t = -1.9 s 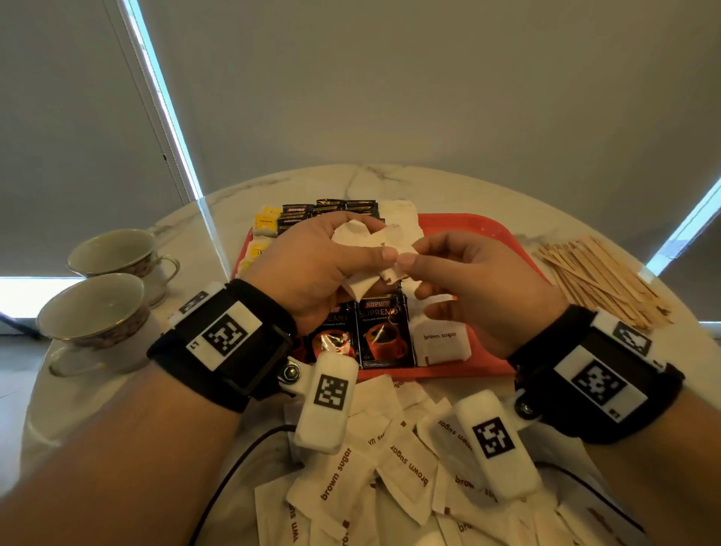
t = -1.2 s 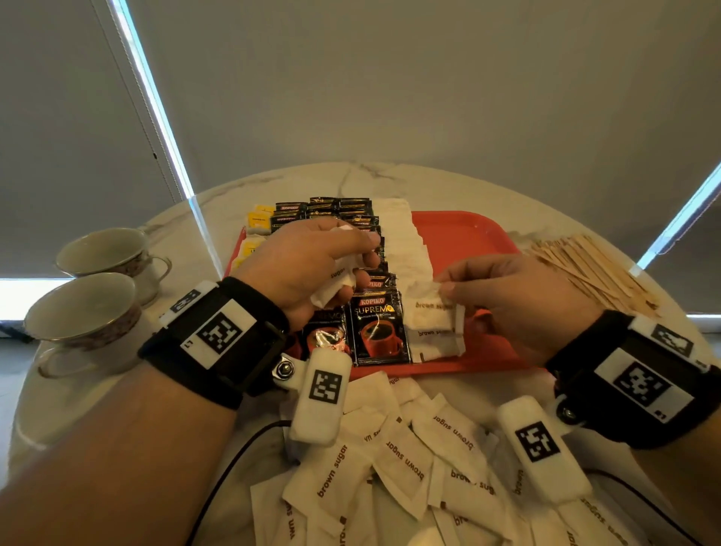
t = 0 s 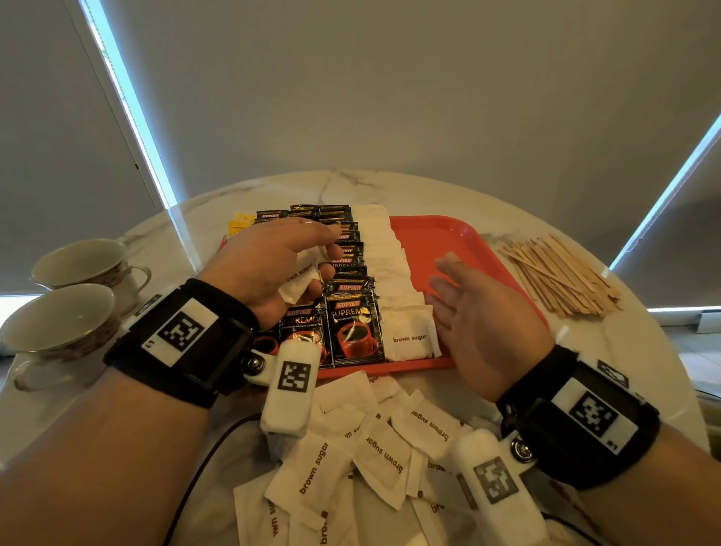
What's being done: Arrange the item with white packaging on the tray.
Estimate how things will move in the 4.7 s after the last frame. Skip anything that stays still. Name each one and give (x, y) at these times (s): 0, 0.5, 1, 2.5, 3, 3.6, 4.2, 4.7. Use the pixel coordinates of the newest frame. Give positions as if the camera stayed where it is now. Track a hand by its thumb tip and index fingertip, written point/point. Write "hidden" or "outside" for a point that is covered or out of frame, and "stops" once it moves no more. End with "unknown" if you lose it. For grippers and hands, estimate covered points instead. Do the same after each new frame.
white brown sugar packet: hidden hidden hidden (405, 191) (404, 216) (398, 218) hidden hidden
white brown sugar packet: (301, 277) (296, 273) (288, 270) (278, 242) (266, 230) (274, 234) (299, 220) (322, 213)
left hand: (339, 229)/(337, 237) (331, 226)/(331, 235) (301, 249)/(307, 226) (285, 225)/(286, 213) (273, 231)/(266, 205) (282, 239)/(282, 208) (293, 201)/(302, 192) (296, 214)/(299, 204)
right hand: (441, 259)/(437, 257) (437, 212)/(427, 230) (423, 196)/(412, 220) (417, 205)/(417, 193) (417, 223)/(422, 220) (412, 210)/(409, 218) (302, 221)/(316, 231) (324, 208)/(331, 210)

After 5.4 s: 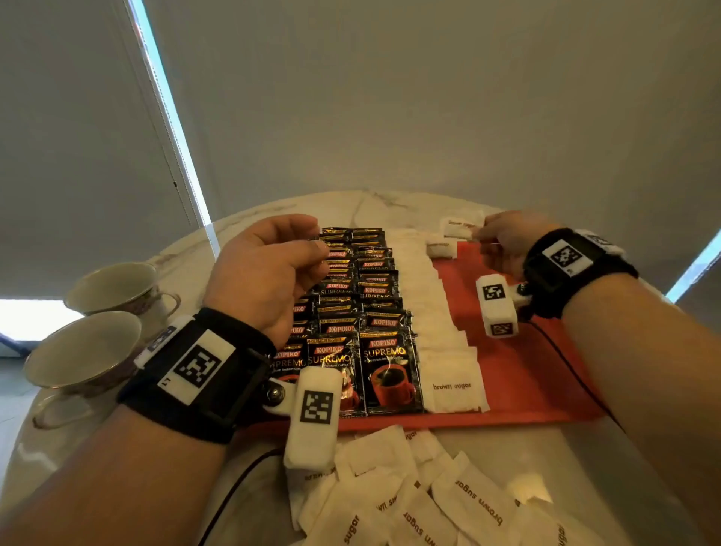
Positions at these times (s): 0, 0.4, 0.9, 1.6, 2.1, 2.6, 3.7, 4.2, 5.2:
white brown sugar packet: (461, 226) (445, 244) (444, 248) (451, 263) (451, 263) (451, 263) hidden hidden hidden
bunch of white sugar packets: (417, 499) (417, 499) (417, 499) (417, 499) (417, 499) (395, 456) (370, 308) (352, 284) (333, 247)
left hand: (320, 249)/(316, 225) (316, 246)/(314, 230) (313, 245)/(310, 230) (314, 208)/(313, 204) outside outside/(375, 445) (293, 392)/(287, 382) (334, 311)/(357, 313) (331, 230)/(335, 221)
right hand: (472, 242)/(473, 234) (458, 259)/(460, 256) (458, 256)/(460, 255) (445, 254)/(442, 253) outside/(444, 476) outside/(433, 515) (384, 344)/(361, 317) (327, 270)/(319, 245) (350, 259)/(350, 270)

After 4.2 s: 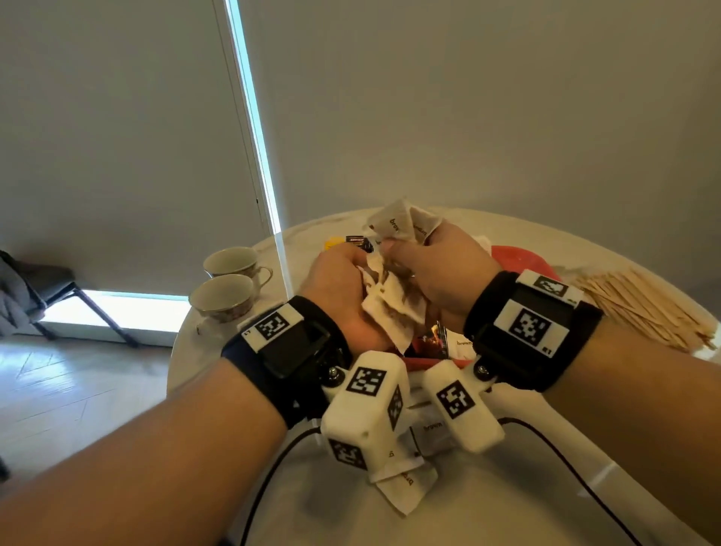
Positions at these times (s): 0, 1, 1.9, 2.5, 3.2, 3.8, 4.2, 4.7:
bunch of white sugar packets: (397, 270) (382, 243) (365, 233) (375, 237) (374, 236) (355, 236) stops
white brown sugar packet: hidden hidden (411, 219) (413, 224) (409, 213) (480, 252) stops
left hand: (384, 269)/(400, 266) (383, 225)/(386, 218) (372, 225)/(362, 208) (394, 226)/(386, 215) (387, 219)/(379, 211) (372, 221)/(362, 216) stops
right hand: (381, 241)/(376, 226) (396, 238)/(395, 251) (405, 225)/(397, 216) (417, 214)/(414, 218) (414, 225)/(412, 222) (494, 262)/(496, 262) (486, 259)/(494, 265) (487, 262)/(488, 265)

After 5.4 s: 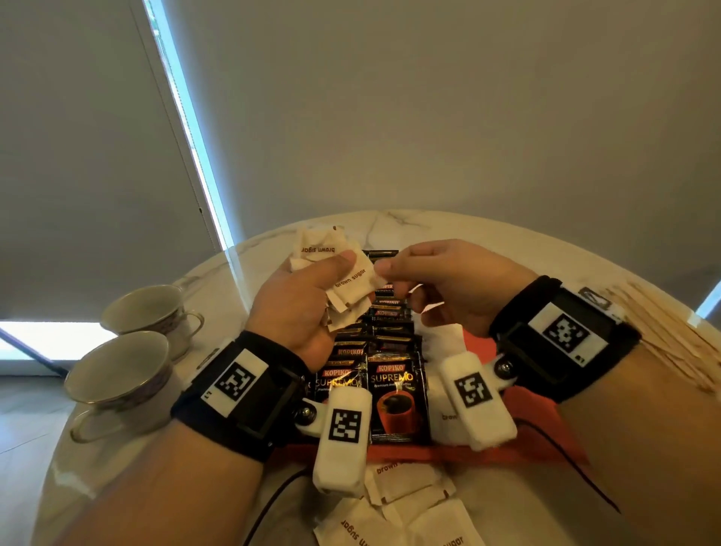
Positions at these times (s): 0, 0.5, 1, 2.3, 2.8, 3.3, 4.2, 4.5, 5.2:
bunch of white sugar packets: (335, 271) (338, 270) (320, 263) (320, 266) (349, 285) (344, 286) (345, 281) (348, 288) (337, 283)
white brown sugar packet: (354, 279) (384, 260) (389, 249) (462, 282) hidden hidden hidden hidden hidden
white brown sugar packet: hidden hidden hidden hidden hidden (382, 267) (392, 261) (395, 274) (473, 279)
left hand: (350, 256)/(342, 246) (374, 274)/(366, 241) (350, 251)/(339, 242) (346, 259)/(331, 245) (387, 291)/(372, 264) (378, 280)/(364, 267) (394, 277)/(374, 258) (386, 299)/(373, 268) (369, 274)/(352, 257)
right hand: (375, 268)/(380, 278) (379, 258)/(380, 251) (404, 251)/(405, 248) (472, 276)/(471, 292) (394, 258)/(390, 262) (379, 295)/(381, 279) (392, 280)/(387, 281) (417, 249)/(411, 251) (486, 290)/(486, 287)

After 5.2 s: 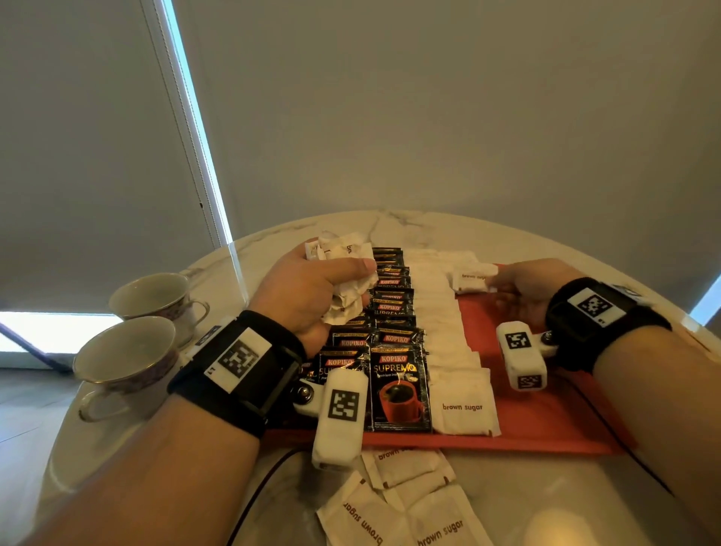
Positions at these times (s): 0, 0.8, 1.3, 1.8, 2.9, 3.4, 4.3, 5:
bunch of white sugar packets: (342, 275) (340, 273) (365, 287) (354, 288) (348, 283) stops
white brown sugar packet: hidden hidden (393, 285) (404, 273) (397, 277) (482, 287) (473, 292) (471, 293)
left hand: (374, 266)/(357, 250) (368, 262)/(356, 249) (386, 281)/(390, 270) (377, 272)/(381, 273) (376, 261)/(374, 254) (367, 258)/(363, 256) (365, 257)/(359, 251) (367, 258)/(364, 261)
right hand: (486, 289)/(486, 286) (465, 291)/(463, 296) (394, 274)/(402, 281) (414, 264)/(404, 261) (413, 284)/(410, 283) (504, 298)/(501, 296) (486, 276)/(481, 279) (488, 237)/(482, 250)

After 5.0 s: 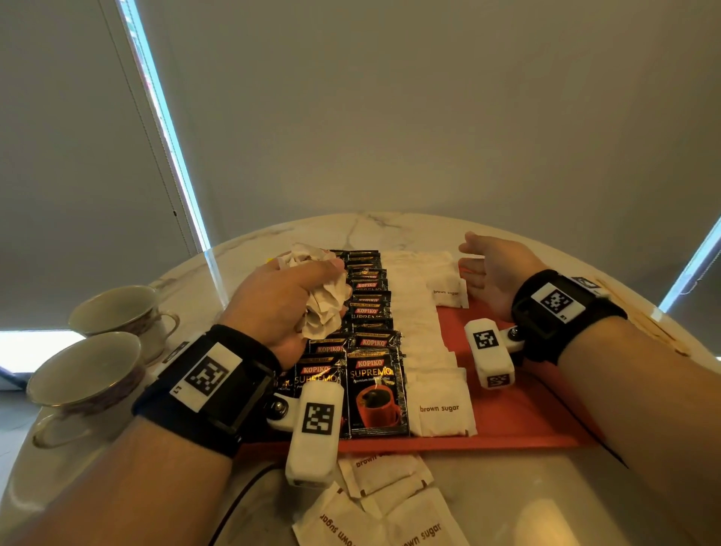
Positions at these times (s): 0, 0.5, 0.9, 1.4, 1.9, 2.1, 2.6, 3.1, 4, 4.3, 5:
bunch of white sugar packets: (317, 288) (330, 288) (330, 290) (328, 284) (316, 281) (316, 282) (315, 281) (317, 283) (323, 284) (335, 272) (329, 290)
white brown sugar packet: hidden (350, 284) (372, 277) (371, 271) (470, 284) (458, 292) (452, 297) (445, 302) (453, 297) hidden hidden
white brown sugar packet: hidden hidden hidden hidden hidden hidden hidden hidden (339, 292) (367, 286) (373, 268)
left hand: (340, 262)/(337, 265) (344, 273)/(352, 270) (356, 275)/(347, 262) (363, 292)/(362, 264) (331, 287)/(324, 258) (328, 287)/(320, 254) (329, 289)/(324, 254) (331, 290)/(328, 255) (334, 288)/(336, 256) (366, 283)/(352, 242) (361, 280)/(356, 257)
right hand: (462, 237)/(457, 249) (351, 285)/(360, 275) (380, 266)/(384, 265) (384, 268)/(383, 261) (484, 290)/(483, 283) (474, 301)/(467, 293) (481, 284)/(474, 280) (455, 292)/(449, 302) (461, 235)/(456, 236) (370, 282)/(378, 289) (376, 287)/(381, 281)

